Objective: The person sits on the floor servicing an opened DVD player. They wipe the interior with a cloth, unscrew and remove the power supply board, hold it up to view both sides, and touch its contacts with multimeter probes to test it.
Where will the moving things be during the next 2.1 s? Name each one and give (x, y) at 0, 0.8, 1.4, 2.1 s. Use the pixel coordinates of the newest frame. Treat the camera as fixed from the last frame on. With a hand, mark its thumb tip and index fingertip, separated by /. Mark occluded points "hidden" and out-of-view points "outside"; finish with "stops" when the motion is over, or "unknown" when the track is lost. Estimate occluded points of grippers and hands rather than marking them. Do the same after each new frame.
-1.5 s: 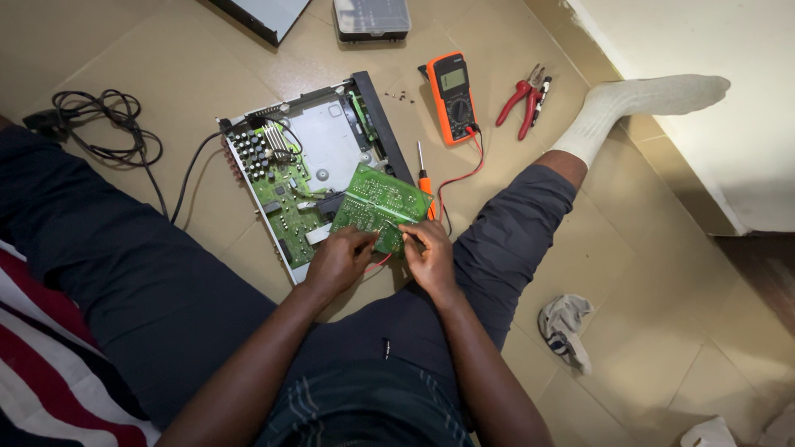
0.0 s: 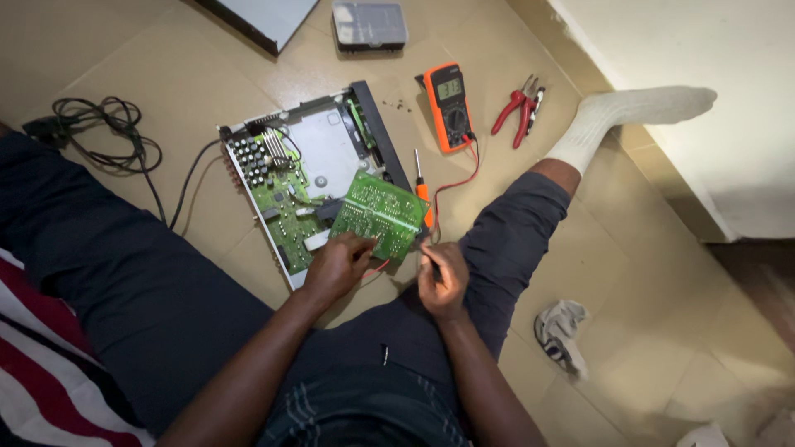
multimeter test probe: (431, 263) (398, 281) (417, 247) (411, 241)
right hand: (422, 257)/(422, 247) (397, 285)/(383, 269) (407, 243)/(407, 233) (401, 236)/(400, 225)

